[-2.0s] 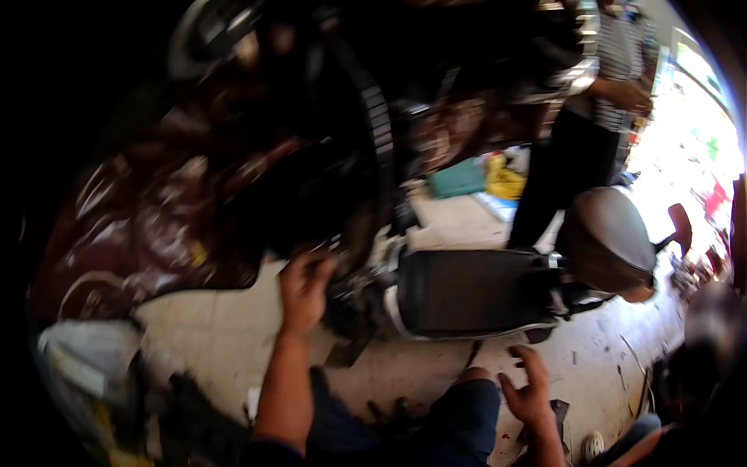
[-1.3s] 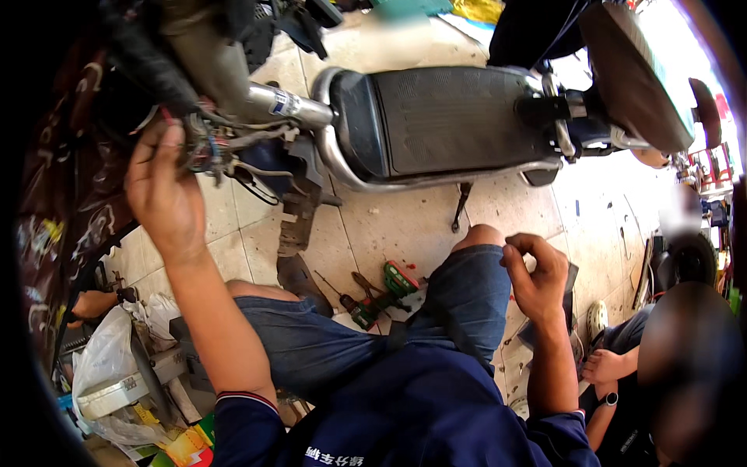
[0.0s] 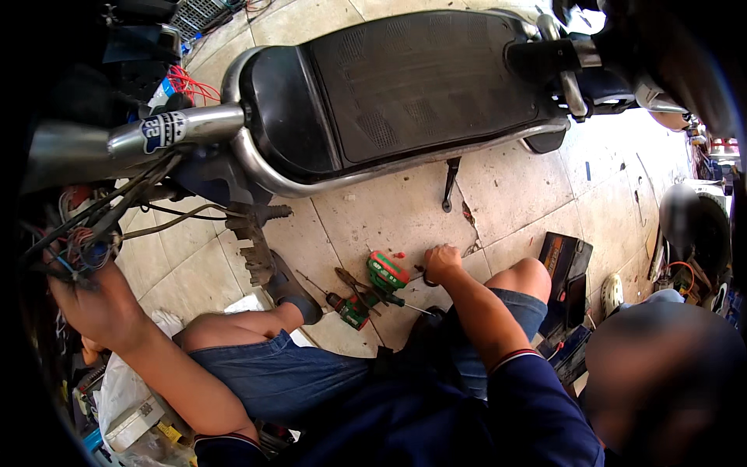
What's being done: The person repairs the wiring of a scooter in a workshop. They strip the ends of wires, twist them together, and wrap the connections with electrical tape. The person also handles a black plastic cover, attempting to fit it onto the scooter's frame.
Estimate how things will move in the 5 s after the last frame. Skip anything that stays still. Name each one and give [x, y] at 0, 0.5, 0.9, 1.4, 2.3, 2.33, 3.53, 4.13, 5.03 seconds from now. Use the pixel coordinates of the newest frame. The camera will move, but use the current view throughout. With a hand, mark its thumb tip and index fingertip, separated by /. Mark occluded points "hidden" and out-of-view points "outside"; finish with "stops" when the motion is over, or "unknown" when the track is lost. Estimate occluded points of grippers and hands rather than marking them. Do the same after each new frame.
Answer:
roll of black electrical tape: [430, 276] [409, 256] [357, 284] [378, 325] [353, 333] [345, 331] hidden [357, 209] [432, 96]
left hand: [61, 257]/[59, 229] [395, 315]/[393, 286] [384, 296]/[370, 266] [383, 335]/[354, 302] [354, 357]/[323, 320] [363, 354]/[332, 314] [349, 189]/[357, 201] [321, 164]/[354, 185] [388, 285]/[333, 235]
right hand: [428, 269]/[434, 262] [423, 241]/[438, 250] [438, 279]/[436, 248] [458, 242]/[466, 227] [457, 280]/[456, 276] [464, 292]/[455, 274] [350, 347]/[351, 331] [377, 289]/[355, 254] [429, 217]/[356, 182]

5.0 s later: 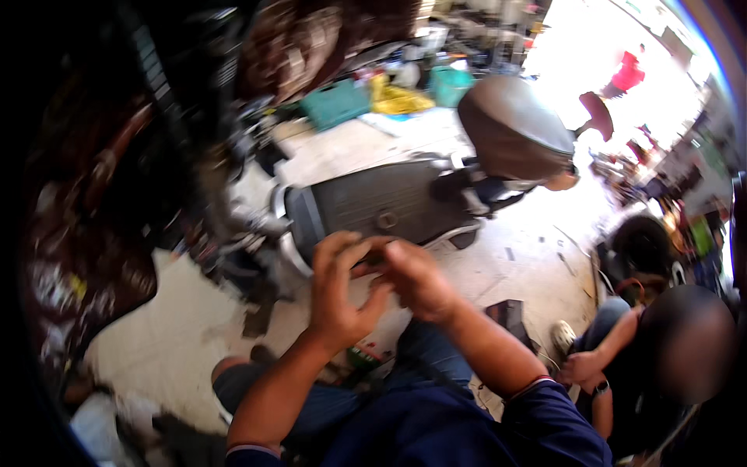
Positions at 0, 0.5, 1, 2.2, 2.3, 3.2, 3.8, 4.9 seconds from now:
bundle of scooter wires: [203, 245] [203, 245] [203, 245] [218, 229] [220, 227] [222, 230] [226, 220] [221, 225]
strip of black electrical tape: [373, 257] [372, 264] [400, 198] [158, 225] [160, 222] [214, 217] [224, 212] [223, 224]
left hand: [378, 282]/[363, 250] [371, 279]/[368, 268] [244, 272]/[227, 252] [217, 236]/[211, 242] [218, 234]/[212, 241] [220, 234]/[215, 238] [227, 227]/[226, 229] [230, 231]/[217, 230]
right hand: [390, 245]/[360, 248] [388, 280]/[374, 263] [414, 206]/[403, 198] [171, 217]/[163, 208] [172, 216]/[165, 205] [224, 218]/[231, 215] [232, 216]/[236, 204] [224, 225]/[222, 218]

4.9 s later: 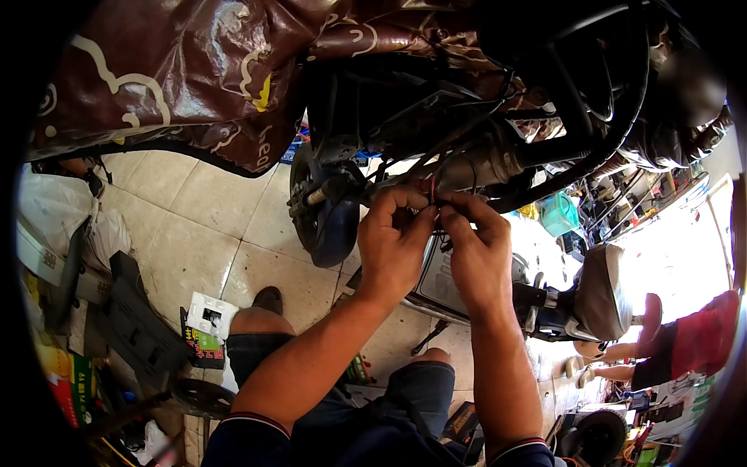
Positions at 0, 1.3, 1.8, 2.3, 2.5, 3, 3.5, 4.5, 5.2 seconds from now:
bundle of scooter wires: [433, 203] [410, 198] [411, 209] [426, 204] [430, 204] [428, 202] [423, 205] [392, 181] [425, 200]
strip of black electrical tape: [437, 204] [407, 198] hidden hidden hidden hidden hidden hidden hidden
left hand: [429, 212]/[421, 201] [406, 212]/[396, 181] [393, 216]/[386, 190] [416, 211]/[422, 202] [423, 214]/[428, 207] [423, 208]/[429, 207] [418, 210]/[427, 199] [382, 197]/[389, 183] [418, 208]/[419, 198]
right hand: [449, 210]/[441, 200] [424, 206]/[434, 209] [428, 201]/[441, 203] [438, 217]/[447, 192] [445, 218]/[454, 185] [437, 220]/[442, 213] [432, 225]/[433, 211] [408, 203]/[414, 197] [435, 223]/[449, 185]

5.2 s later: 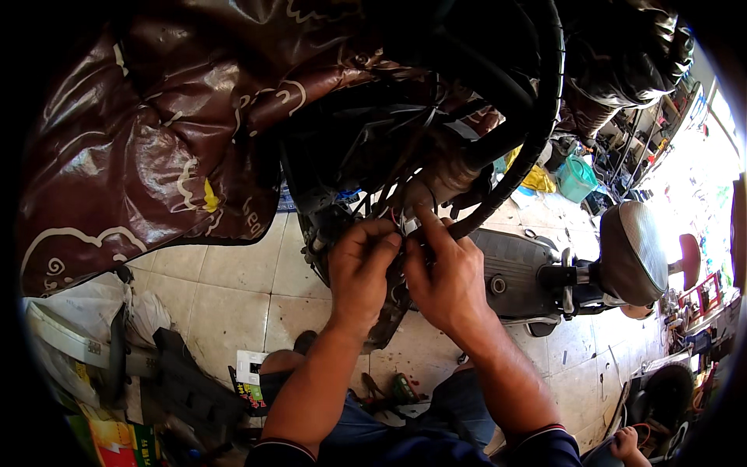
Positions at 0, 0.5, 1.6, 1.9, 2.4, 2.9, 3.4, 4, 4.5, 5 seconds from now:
roll of black electrical tape: [497, 285] [497, 285] [497, 285] [497, 285] [497, 285] [497, 285] [498, 285] [492, 309] [486, 332] [487, 294]
bundle of scooter wires: [404, 226] [399, 225] [399, 223] [396, 219] [402, 238] [392, 238] [384, 235] stops
left hand: [395, 238]/[395, 228] [393, 237]/[401, 229] [390, 248]/[395, 224] [388, 249]/[390, 224] [394, 228]/[393, 226] [382, 224]/[381, 224] [384, 223]/[380, 227] [491, 336]/[483, 307] [481, 353]/[484, 337] [405, 297]/[395, 287]
right hand: [415, 248]/[419, 208] [413, 243]/[414, 225] [398, 237]/[411, 234] [401, 232]/[409, 228] [440, 289]/[447, 251] [498, 309]/[503, 301] [494, 299]/[497, 287] [468, 333]/[475, 317] [495, 349]/[505, 311] [495, 302]/[504, 291]

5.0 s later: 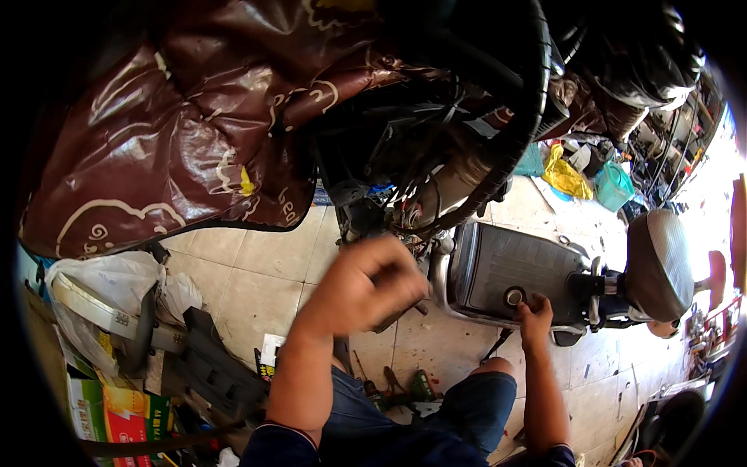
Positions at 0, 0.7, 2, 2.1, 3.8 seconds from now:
roll of black electrical tape: [515, 297] hidden [486, 307] stops
bundle of scooter wires: [405, 219] [412, 228] [439, 219] [436, 221] [435, 224]
left hand: [422, 287]/[414, 278] [406, 236]/[403, 234] [432, 215]/[436, 208] [434, 211]/[436, 206] [437, 224]/[438, 206]
right hand: [521, 305]/[532, 296] [476, 285]/[471, 271] [474, 235]/[466, 223] [467, 229]/[468, 228] [450, 228]/[445, 216]

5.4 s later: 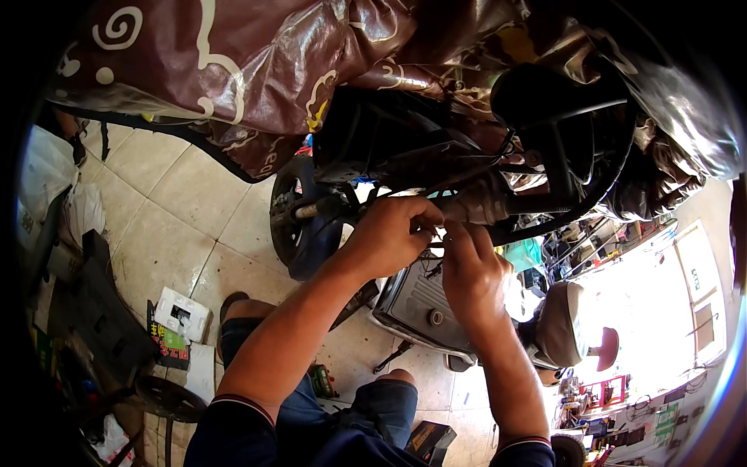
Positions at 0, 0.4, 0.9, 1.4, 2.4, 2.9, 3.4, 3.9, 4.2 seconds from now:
bundle of scooter wires: [438, 237] [431, 236] [430, 236] [431, 238] [433, 238] [429, 238] [440, 237] [427, 232] [406, 214]
left hand: [426, 236]/[436, 222] [428, 235]/[437, 222] [429, 238]/[439, 223] [425, 236]/[436, 224] [430, 236]/[437, 222] [428, 237]/[438, 222] [428, 235]/[439, 222] [418, 236]/[433, 218] [400, 225]/[405, 208]
right hand: [456, 249]/[452, 220] [454, 251]/[442, 229] [443, 237]/[443, 232] [449, 241]/[448, 235] [453, 252]/[445, 226] [443, 246]/[444, 235] [464, 250]/[460, 229] [444, 257]/[437, 232] [412, 250]/[411, 246]

